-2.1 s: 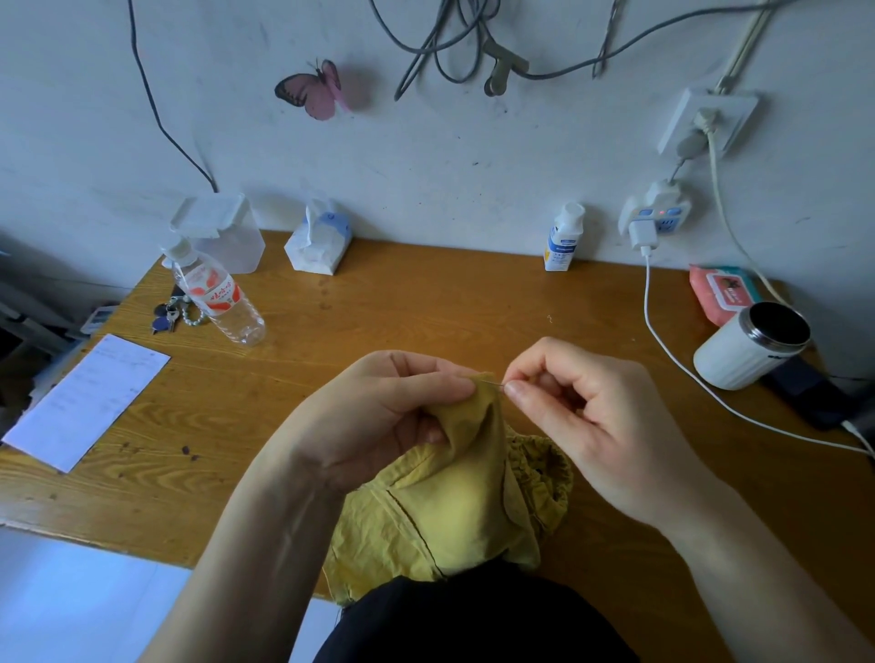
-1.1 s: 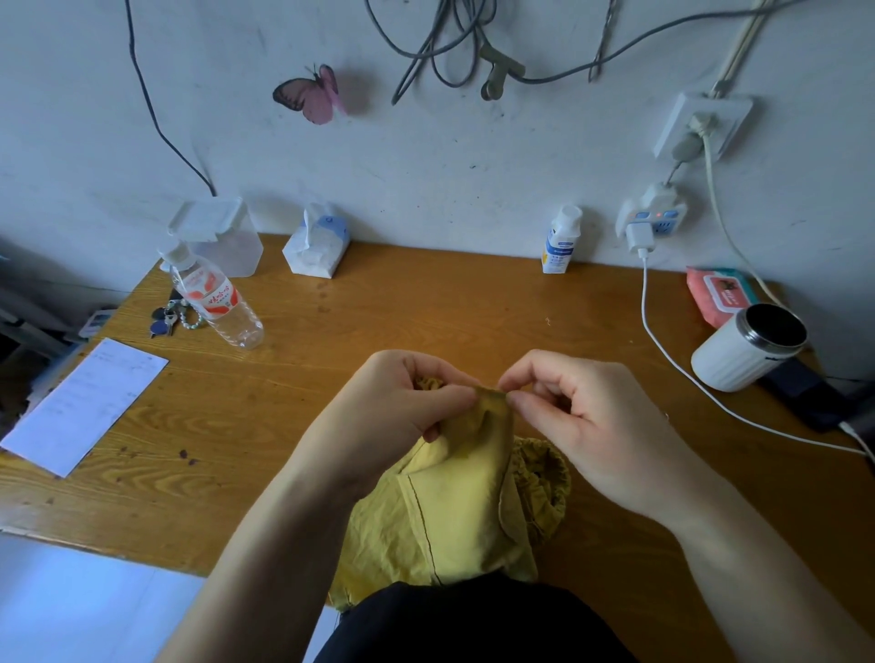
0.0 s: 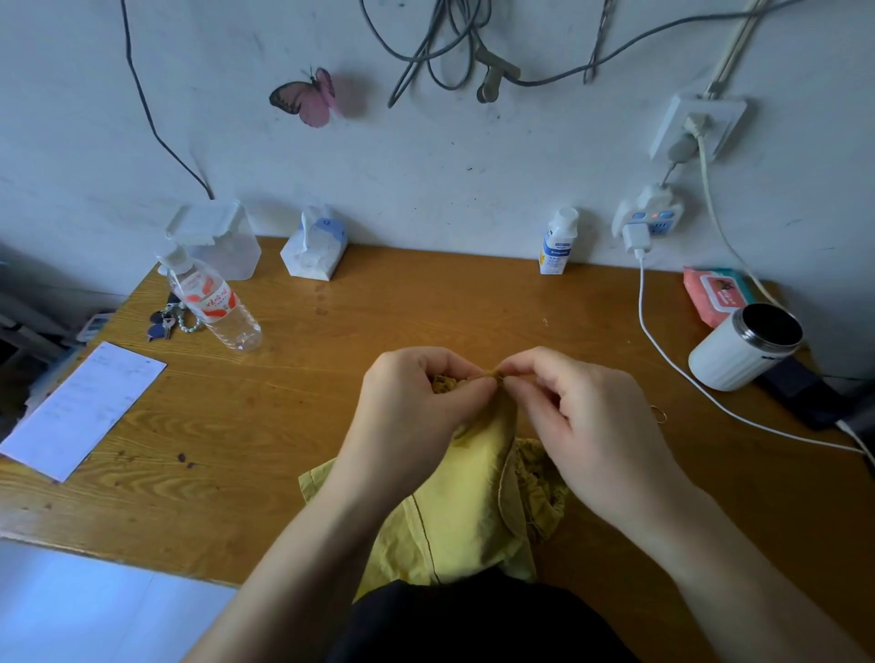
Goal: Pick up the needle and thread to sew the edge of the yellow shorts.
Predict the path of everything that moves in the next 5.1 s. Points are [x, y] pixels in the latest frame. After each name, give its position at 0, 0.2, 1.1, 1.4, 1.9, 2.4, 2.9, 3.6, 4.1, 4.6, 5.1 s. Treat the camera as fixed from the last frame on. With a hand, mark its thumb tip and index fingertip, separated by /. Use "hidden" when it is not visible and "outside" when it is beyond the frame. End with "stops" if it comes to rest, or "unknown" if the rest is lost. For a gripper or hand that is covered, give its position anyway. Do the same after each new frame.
yellow shorts: [458, 503] [460, 503] [459, 505] [462, 506] [464, 505] [466, 507] [460, 510] [450, 498] [437, 490] stops
sewing needle with green thread: [499, 376] [505, 378] [524, 394] [510, 392] [513, 388] [501, 383] [491, 379] [602, 315] [672, 308] [632, 315] [492, 378]
left hand: [498, 375]/[495, 387] [494, 376]/[486, 383] [499, 403]/[512, 416] [509, 402]/[515, 408] [508, 400]/[515, 408] [507, 397]/[518, 405] [509, 395]/[512, 412] [450, 378]/[458, 387] [417, 367]/[425, 374] [431, 380]/[436, 377] [449, 386]/[461, 387]
right hand: [505, 383]/[492, 375] [507, 382]/[492, 392] [524, 403]/[517, 409] [503, 391]/[512, 410] [519, 390]/[508, 401] [507, 372]/[507, 368] [500, 359]/[498, 366] [591, 316]/[595, 321] [665, 305]/[669, 309] [632, 315]/[634, 318] [501, 377]/[488, 389]

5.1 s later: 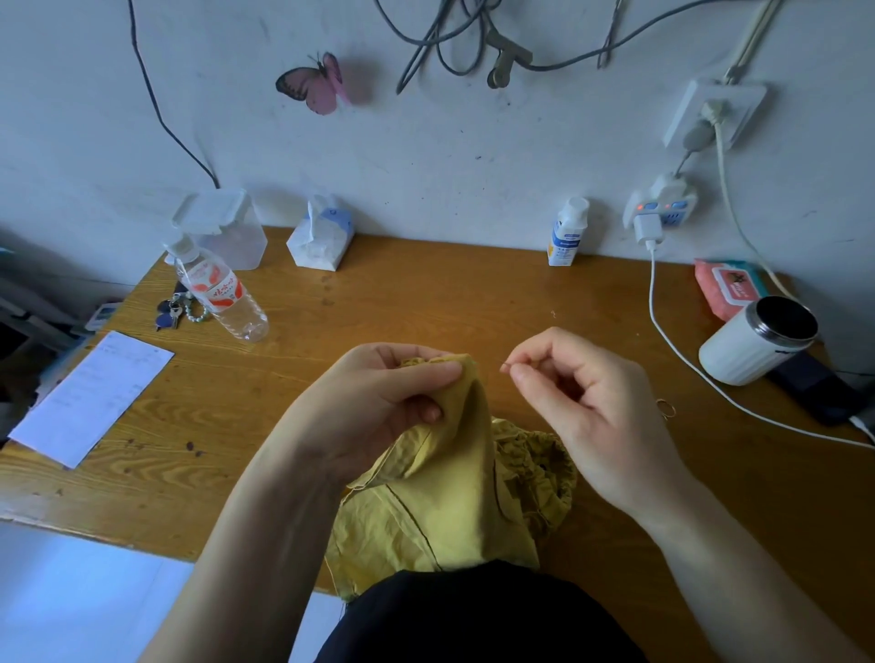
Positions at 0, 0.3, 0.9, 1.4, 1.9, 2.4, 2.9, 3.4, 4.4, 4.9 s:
yellow shorts: [448, 485] [448, 487] [451, 487] [460, 488] [467, 494] [469, 491] [462, 495] stops
sewing needle with green thread: [503, 369] [493, 372] [493, 376] [499, 370] [503, 374] [510, 379] [518, 388] [513, 381] [495, 368] [500, 370]
left hand: [460, 377]/[471, 378] [471, 373]/[482, 376] [483, 379]/[487, 380] [482, 369]/[483, 378] [505, 378]/[507, 383] [496, 373]/[492, 379] [498, 396]/[508, 398] [512, 396]/[520, 397] [506, 383]/[516, 391] [512, 386]/[521, 399]
right hand: [513, 368]/[500, 379] [498, 372]/[488, 387] [498, 378]/[471, 332] [500, 377]/[491, 389] [504, 375]/[499, 382] [507, 382]/[492, 390] [519, 395]/[505, 409] [507, 381]/[516, 403] [505, 357]/[501, 361] [509, 360]/[508, 361]

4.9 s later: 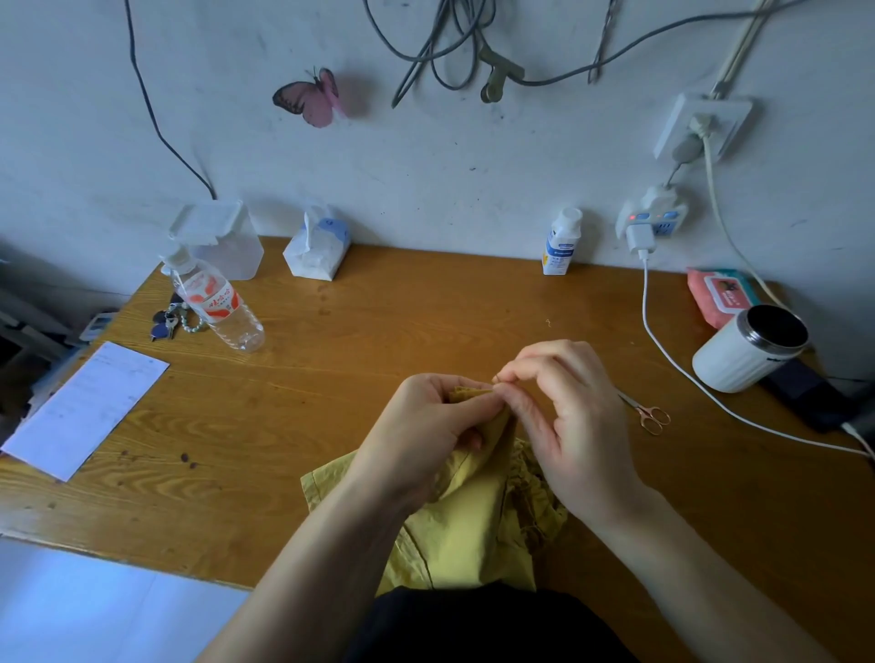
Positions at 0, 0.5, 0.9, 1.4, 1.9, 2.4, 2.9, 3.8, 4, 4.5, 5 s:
yellow shorts: [459, 513] [455, 514] [449, 503] [441, 498] [434, 493] [440, 498] [439, 504] [443, 499] [448, 497] [455, 500] [458, 498]
sewing needle with green thread: [494, 381] [488, 389] [586, 317] [668, 301] [710, 296] [589, 304] [477, 389] [479, 389] [482, 385] [490, 381] [497, 384]
left hand: [506, 397]/[514, 410] [505, 404]/[514, 429] [452, 386]/[463, 392] [420, 370]/[430, 376] [406, 366]/[414, 370] [436, 367]/[448, 374] [449, 390]/[467, 389] [468, 389]/[478, 390] [464, 386]/[479, 387] [487, 390]/[494, 389] [485, 390]/[488, 391]
right hand: [502, 372]/[502, 372] [503, 370]/[487, 383] [570, 329]/[567, 340] [651, 306]/[653, 314] [698, 298]/[691, 292] [583, 322]/[578, 336] [482, 390]/[473, 403] [483, 389]/[463, 346] [485, 386]/[462, 390] [493, 384]/[490, 397] [498, 384]/[487, 405]

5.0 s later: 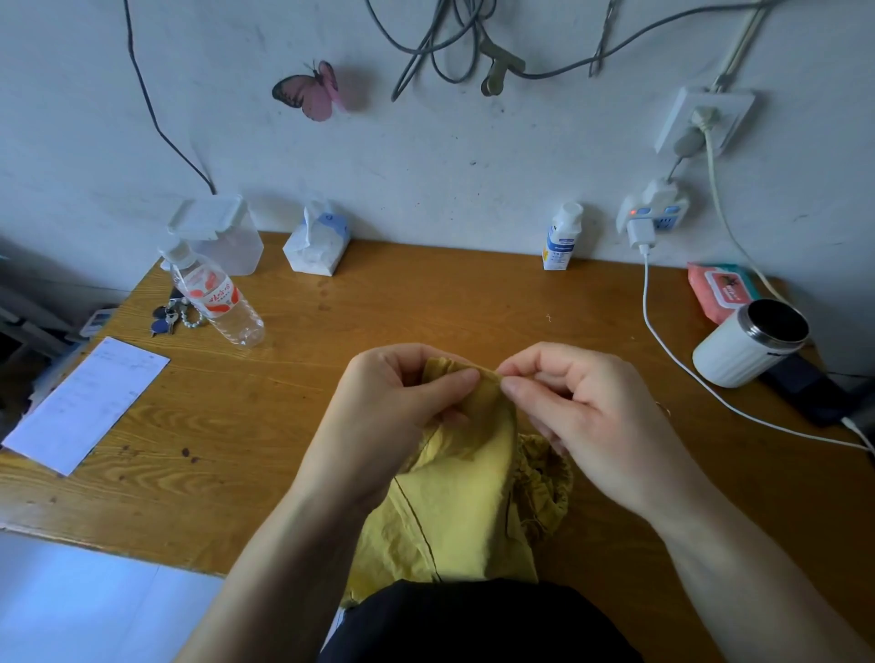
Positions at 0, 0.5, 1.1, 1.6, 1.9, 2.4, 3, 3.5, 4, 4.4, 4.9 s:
sewing needle with green thread: [498, 376] [519, 374] [520, 372] [519, 374] [521, 376] [513, 377] [516, 375] [515, 373] [501, 373] [507, 356] [524, 367]
left hand: [486, 382]/[489, 383] [465, 383]/[472, 359] [480, 385]/[490, 360] [478, 371]/[483, 367] [480, 370]/[485, 366] [510, 378]/[513, 380] [501, 395]/[517, 391] [511, 395]/[525, 392] [517, 394]/[523, 394] stops
right hand: [499, 376]/[488, 397] [516, 379]/[502, 393] [516, 372]/[503, 391] [520, 381]/[497, 385] [523, 384]/[501, 387] [510, 382]/[503, 400] [515, 372]/[509, 386] [513, 370]/[512, 370] [512, 350]/[509, 362] [514, 351]/[510, 365] [534, 358]/[519, 376]

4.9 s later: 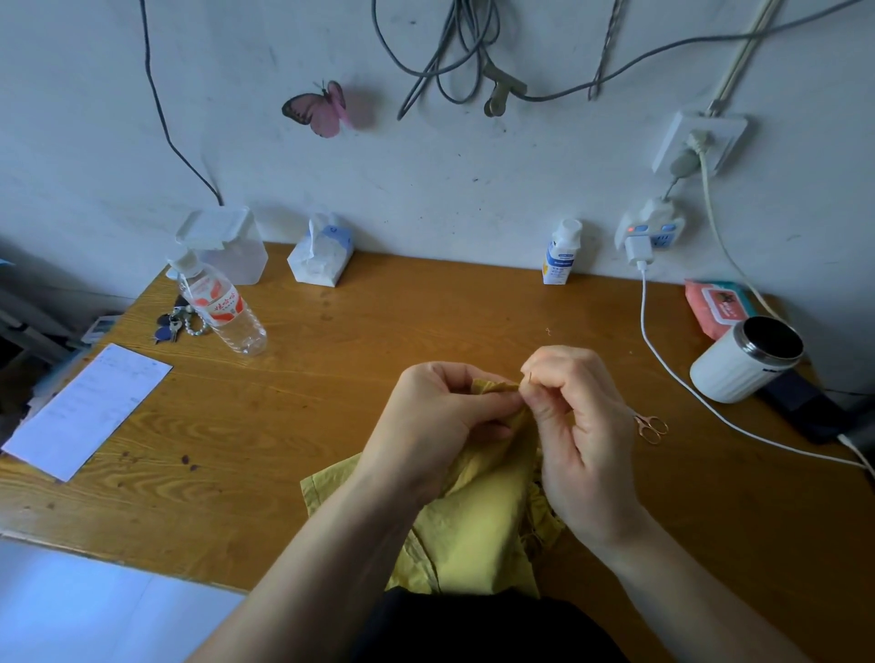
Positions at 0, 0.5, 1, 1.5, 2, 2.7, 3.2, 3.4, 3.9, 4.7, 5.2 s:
yellow shorts: [468, 509] [456, 500] [441, 492] [437, 494] [452, 498] [460, 506] [463, 512] [465, 506] [465, 508] [475, 513] [470, 508]
sewing needle with green thread: [524, 379] [634, 307] [705, 293] [633, 320] [495, 383] [501, 389] [502, 390] [508, 386] [511, 400] [521, 403] [509, 392]
left hand: [521, 402]/[519, 402] [463, 382]/[464, 380] [418, 358]/[414, 356] [433, 368]/[439, 364] [465, 382]/[485, 380] [479, 392]/[499, 381] [493, 398]/[524, 385] [493, 393]/[487, 378] [487, 396]/[493, 400] [508, 403]/[516, 413] [500, 384]/[515, 399]
right hand: [533, 371]/[519, 388] [633, 310]/[636, 326] [717, 299]/[704, 304] [632, 323]/[630, 335] [504, 381]/[497, 395] [506, 393]/[511, 415] [504, 393]/[480, 382] [506, 393]/[504, 399] [512, 399]/[499, 412] [520, 406]/[507, 419] [526, 392]/[513, 379]

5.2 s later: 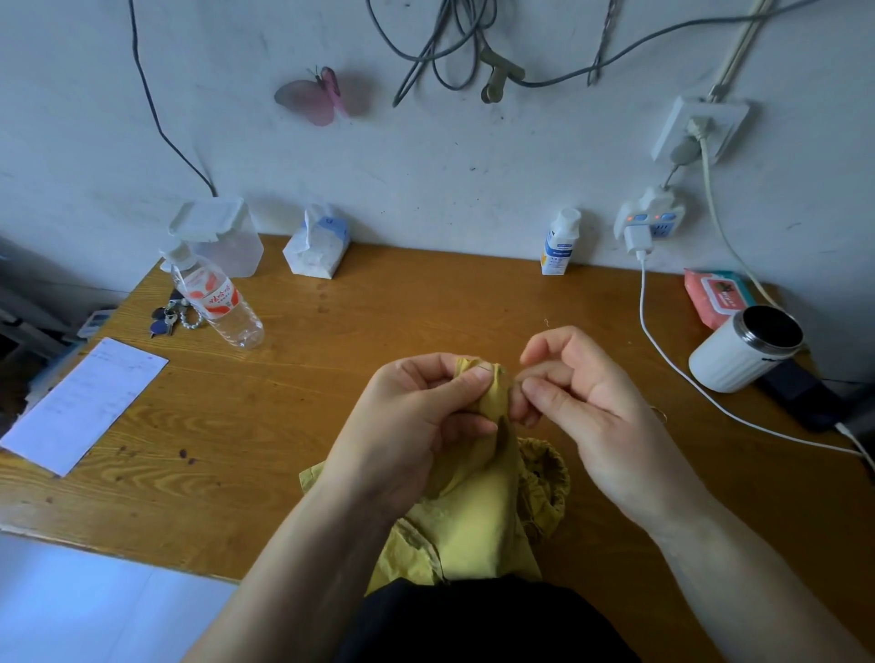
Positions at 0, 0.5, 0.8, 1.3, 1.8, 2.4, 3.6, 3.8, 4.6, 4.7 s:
yellow shorts: [468, 499] [460, 502] [461, 497] [452, 498] [443, 484] [430, 477] [447, 485] [448, 484] [459, 496] [459, 490]
sewing needle with green thread: [507, 383] [485, 373] [494, 365] [518, 366] [617, 313] [665, 309] [478, 368] [477, 371] [496, 379] [491, 372]
left hand: [498, 374]/[513, 389] [498, 380]/[506, 390] [499, 371]/[502, 384] [477, 368]/[481, 377] [420, 344]/[420, 349] [393, 335]/[390, 344] [453, 369]/[464, 371] [457, 369]/[474, 365] [488, 385]/[494, 383] [477, 377]/[486, 377]
right hand: [524, 382]/[511, 369] [488, 366]/[490, 362] [505, 353]/[503, 361] [529, 352]/[511, 362] [615, 310]/[615, 322] [645, 318]/[649, 325] [487, 366]/[483, 385] [485, 372]/[476, 346] [491, 377]/[488, 389] [489, 375]/[488, 390]

